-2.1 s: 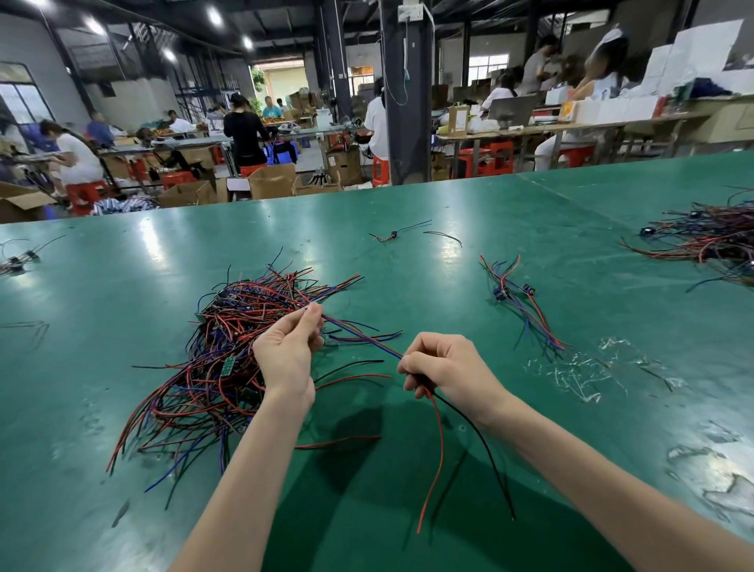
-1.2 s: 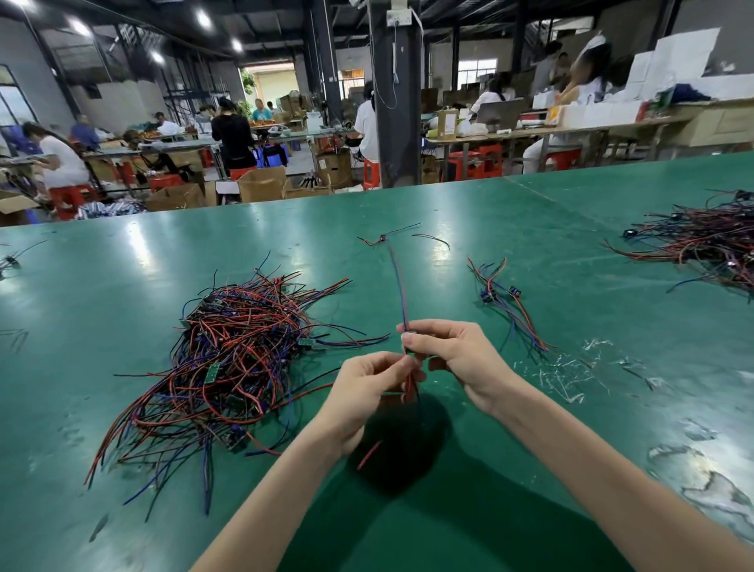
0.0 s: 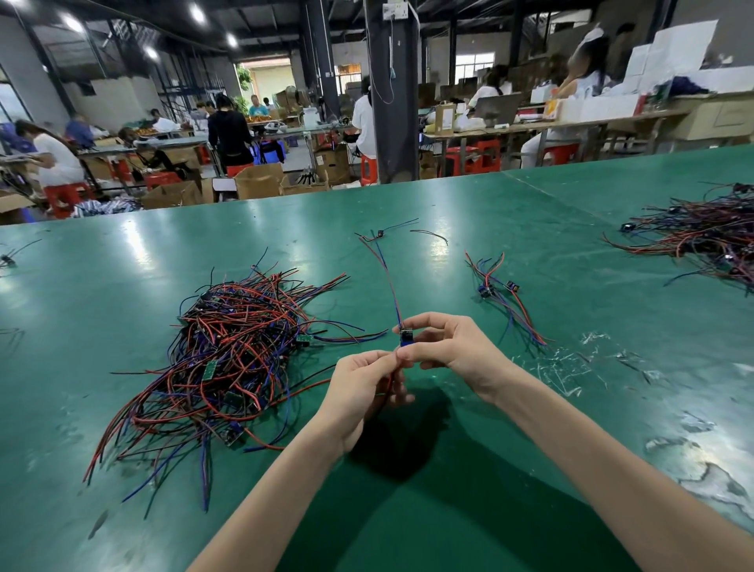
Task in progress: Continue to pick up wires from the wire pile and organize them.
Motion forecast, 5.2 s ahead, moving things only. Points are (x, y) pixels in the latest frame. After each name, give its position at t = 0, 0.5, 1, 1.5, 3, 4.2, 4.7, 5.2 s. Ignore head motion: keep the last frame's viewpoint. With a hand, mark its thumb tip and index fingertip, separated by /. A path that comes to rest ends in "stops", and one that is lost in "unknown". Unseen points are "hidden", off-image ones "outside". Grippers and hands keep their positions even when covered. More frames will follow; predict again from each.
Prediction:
small circuit module with long red, black and blue wires: (406, 339) (405, 333) (421, 323) (457, 299) (459, 292) (440, 311) (450, 302) (410, 326)
left hand: (402, 354)/(413, 365) (398, 355)/(411, 362) (420, 368)/(432, 380) (441, 382)/(455, 394) (422, 401)/(432, 417) (442, 388)/(441, 395) (454, 391)/(457, 407) (413, 354)/(429, 363)
right hand: (398, 357)/(395, 332) (395, 353)/(396, 323) (408, 343)/(412, 317) (443, 312)/(453, 291) (444, 310)/(454, 286) (428, 330)/(434, 307) (440, 322)/(448, 299) (402, 348)/(400, 323)

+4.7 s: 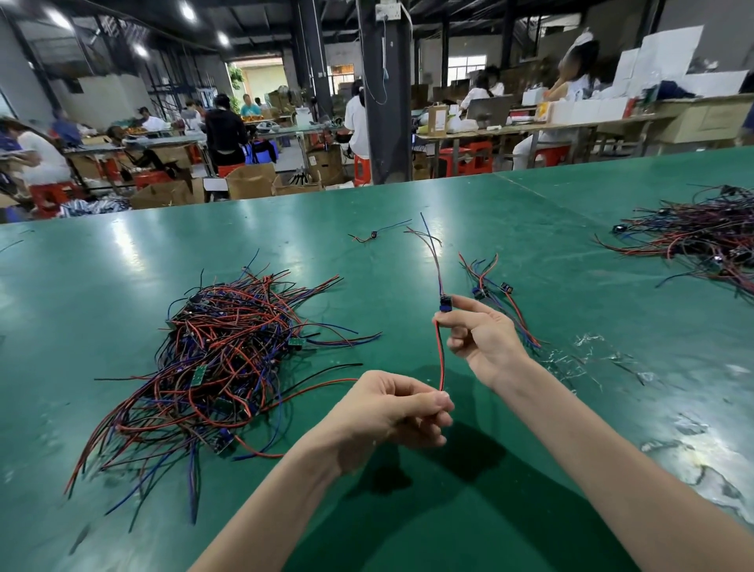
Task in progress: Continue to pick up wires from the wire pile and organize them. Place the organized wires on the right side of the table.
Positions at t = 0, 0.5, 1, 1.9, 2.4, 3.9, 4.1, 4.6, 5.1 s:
small circuit module with long red, black and blue wires: (445, 304) (405, 329) (442, 310) (479, 284) (504, 297) stops
small circuit module with short red and black wires: hidden hidden hidden hidden hidden (375, 309) (387, 325) (382, 256) (382, 256)
left hand: (450, 396)/(452, 412) (408, 358)/(424, 367) (449, 396)/(459, 412) (435, 377)/(448, 379) (289, 341)/(292, 329) (367, 304)/(373, 315) (383, 314)/(390, 331) (345, 247)/(338, 262) (283, 312)/(287, 311)
right hand: (434, 325)/(443, 301) (397, 351)/(394, 326) (434, 330)/(436, 308) (467, 307)/(468, 299) (422, 344)/(418, 341) (526, 333)/(514, 329) (513, 335)/(508, 330) (480, 322)/(481, 321) (466, 327)/(469, 328)

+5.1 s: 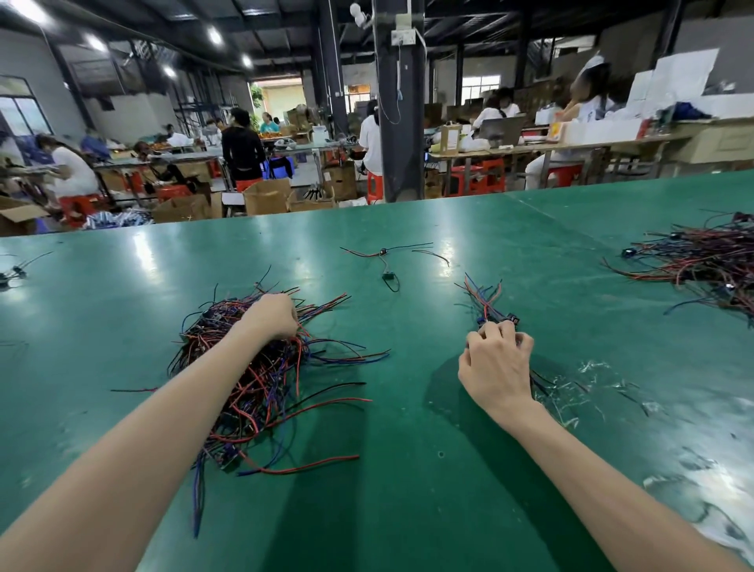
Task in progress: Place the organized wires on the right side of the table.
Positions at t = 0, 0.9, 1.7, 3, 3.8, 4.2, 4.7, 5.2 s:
small circuit module with long red, black and blue wires: hidden hidden hidden (277, 287) (350, 292) (386, 260) (384, 359) (380, 388)
left hand: (291, 330)/(294, 329) (363, 247)/(356, 225) (232, 323)/(228, 322) (247, 250)/(243, 248) (316, 229)/(316, 235) (331, 209)/(339, 208) (359, 317)/(377, 312) (366, 316)/(371, 319)
right hand: (470, 350)/(473, 351) (464, 353)/(465, 352) (459, 352)/(457, 352) (460, 349)/(457, 352) (408, 366)/(406, 358) (357, 412)/(345, 405) (441, 311)/(417, 329) (384, 399)/(393, 385)

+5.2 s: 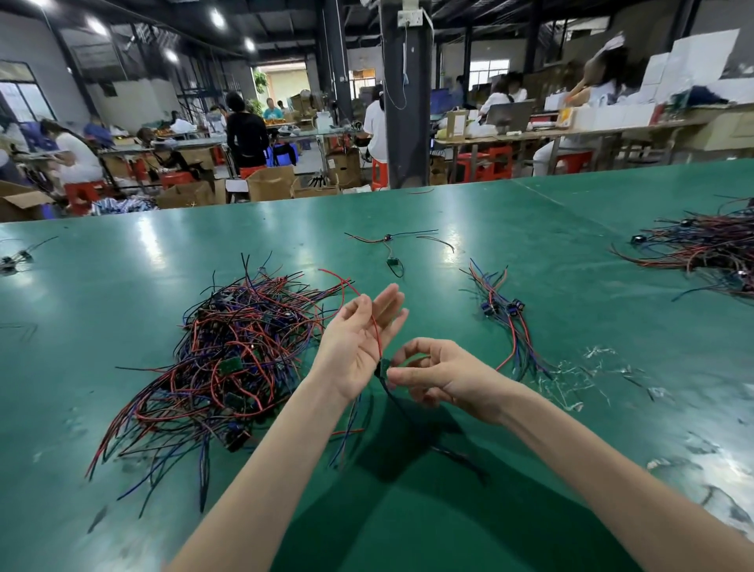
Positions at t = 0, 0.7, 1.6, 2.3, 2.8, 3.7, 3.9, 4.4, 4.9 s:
small circuit module with long red, black and blue wires: (383, 369) (414, 345) (410, 354) (418, 364) (421, 367) (415, 371) (409, 377) (414, 386) (419, 380)
left hand: (369, 298)/(375, 300) (380, 319)/(401, 330) (403, 345)/(412, 341) (406, 336)/(410, 340) (411, 338)/(414, 341) (358, 310)/(357, 308) (342, 302)/(338, 302) (336, 296)/(337, 307) (348, 292)/(353, 302)
right hand: (387, 379)/(395, 366) (409, 357)/(424, 350) (405, 336)/(422, 341) (401, 352)/(403, 360) (408, 351)/(402, 361) (397, 354)/(392, 375) (392, 360)/(388, 380) (398, 370)/(393, 390) (404, 365)/(399, 385)

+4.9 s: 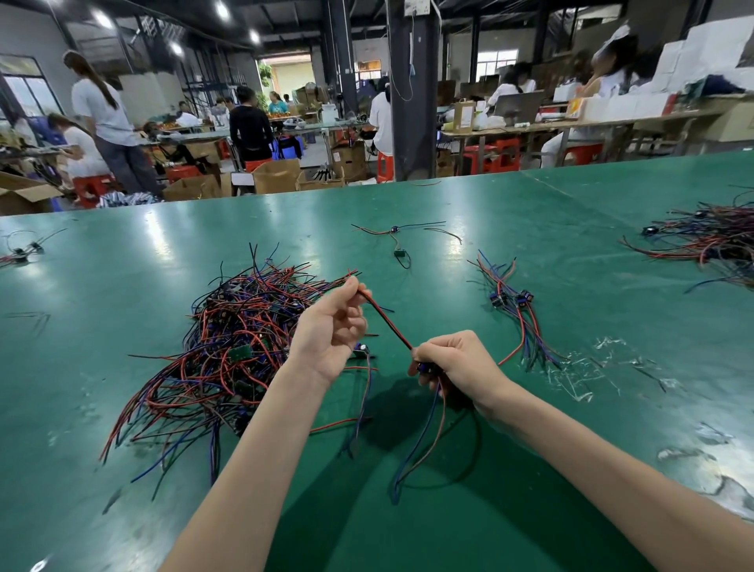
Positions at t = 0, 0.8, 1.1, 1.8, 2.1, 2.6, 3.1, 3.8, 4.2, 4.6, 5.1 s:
left hand: (356, 281)/(362, 290) (343, 289)/(344, 298) (351, 288)/(354, 297) (410, 320)/(410, 329) (341, 295)/(342, 300) (336, 286)/(336, 294) (340, 289)/(345, 299) (339, 290)/(339, 303) (341, 297)/(344, 308) (337, 293)/(340, 306) (332, 288)/(337, 307)
right hand: (413, 355)/(408, 374) (397, 366)/(394, 384) (398, 366)/(395, 383) (413, 343)/(410, 358) (401, 357)/(399, 373) (414, 354)/(411, 370) (419, 355)/(416, 370) (419, 353)/(420, 369) (419, 353)/(419, 370) (411, 361)/(411, 376) (400, 363)/(399, 381)

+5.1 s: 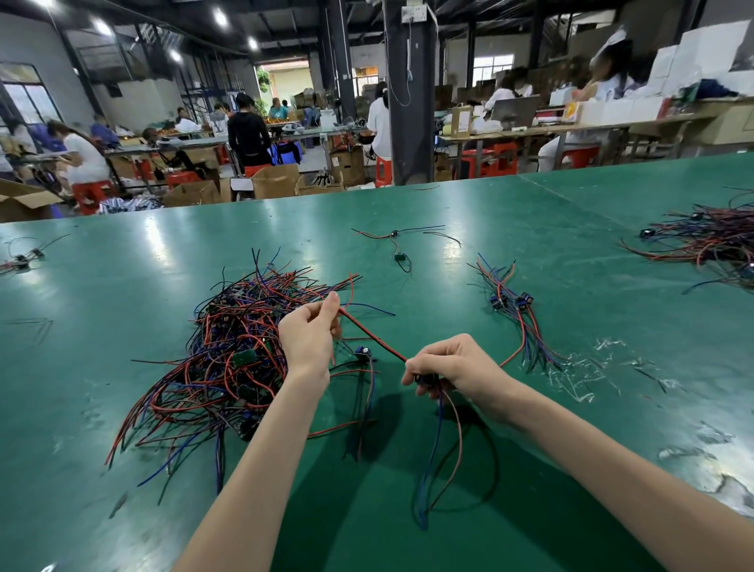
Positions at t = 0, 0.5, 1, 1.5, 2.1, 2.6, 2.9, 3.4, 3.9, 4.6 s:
small circuit module with long red, black and blue wires: (426, 379) (435, 361) (432, 368) (423, 376) (438, 324) (439, 324) (436, 325) (435, 324) (431, 324) (456, 304)
left hand: (334, 292)/(340, 311) (402, 321)/(409, 328) (377, 306)/(382, 314) (332, 287)/(335, 294) (425, 321)/(426, 336) (442, 346)/(458, 354) (442, 350)/(454, 356) (442, 347)/(450, 362) (439, 350)/(456, 365) (478, 366)/(497, 375)
right hand: (403, 367)/(403, 384) (417, 345)/(414, 361) (414, 350)/(409, 367) (400, 360)/(399, 379) (438, 318)/(426, 317) (438, 319)/(427, 322) (436, 319)/(426, 324) (429, 337)/(424, 323) (426, 345)/(423, 321) (445, 319)/(452, 304)

